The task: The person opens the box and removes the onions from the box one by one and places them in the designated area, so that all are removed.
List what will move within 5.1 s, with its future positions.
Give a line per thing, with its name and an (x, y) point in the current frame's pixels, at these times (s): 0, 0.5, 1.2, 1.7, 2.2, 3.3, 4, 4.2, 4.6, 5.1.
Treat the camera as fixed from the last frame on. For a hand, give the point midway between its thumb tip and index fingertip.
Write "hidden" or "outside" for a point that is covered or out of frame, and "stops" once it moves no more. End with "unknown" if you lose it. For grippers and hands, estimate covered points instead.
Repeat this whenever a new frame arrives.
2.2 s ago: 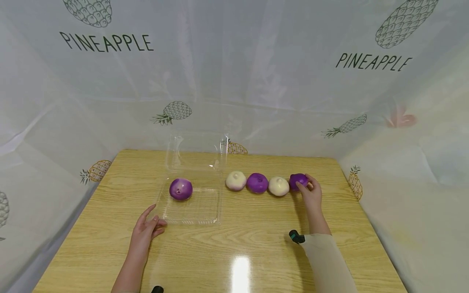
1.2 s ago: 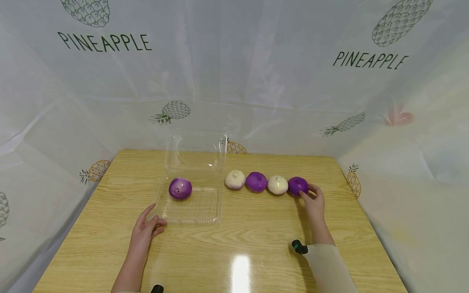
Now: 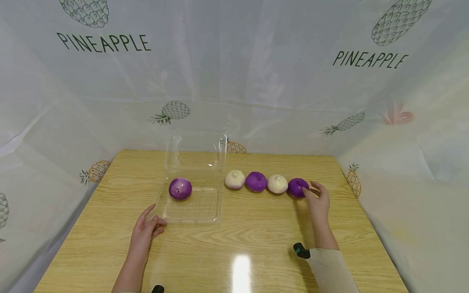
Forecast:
right hand: (311, 186) (284, 186) (252, 190) (230, 191) (212, 192) (187, 188) (180, 187) (179, 188) (178, 191) (177, 193)

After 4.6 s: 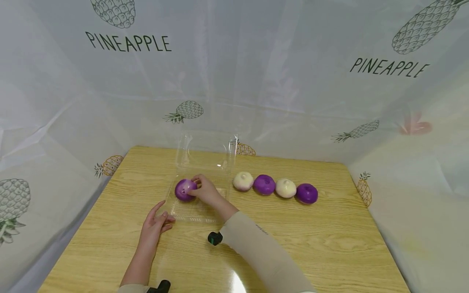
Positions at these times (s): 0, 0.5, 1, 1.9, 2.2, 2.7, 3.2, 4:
purple and white onion: (186, 190) (184, 193) (184, 196) (197, 195) (204, 191) (220, 187) (230, 191) (249, 195)
right hand: (188, 189) (187, 191) (186, 194) (197, 193) (205, 190) (221, 187) (233, 192) (250, 195)

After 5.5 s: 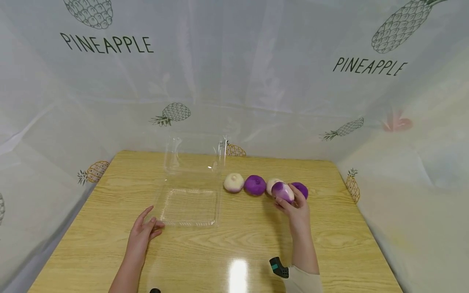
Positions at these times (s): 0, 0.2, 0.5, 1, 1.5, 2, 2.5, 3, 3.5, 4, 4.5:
purple and white onion: (283, 194) (287, 195) (292, 198) (304, 204) (314, 209) (319, 208) (322, 201) (324, 196) (324, 193) (322, 190) (320, 193)
right hand: (286, 195) (292, 194) (300, 195) (314, 200) (322, 207) (326, 205) (329, 198) (332, 193) (332, 191) (329, 189) (325, 192)

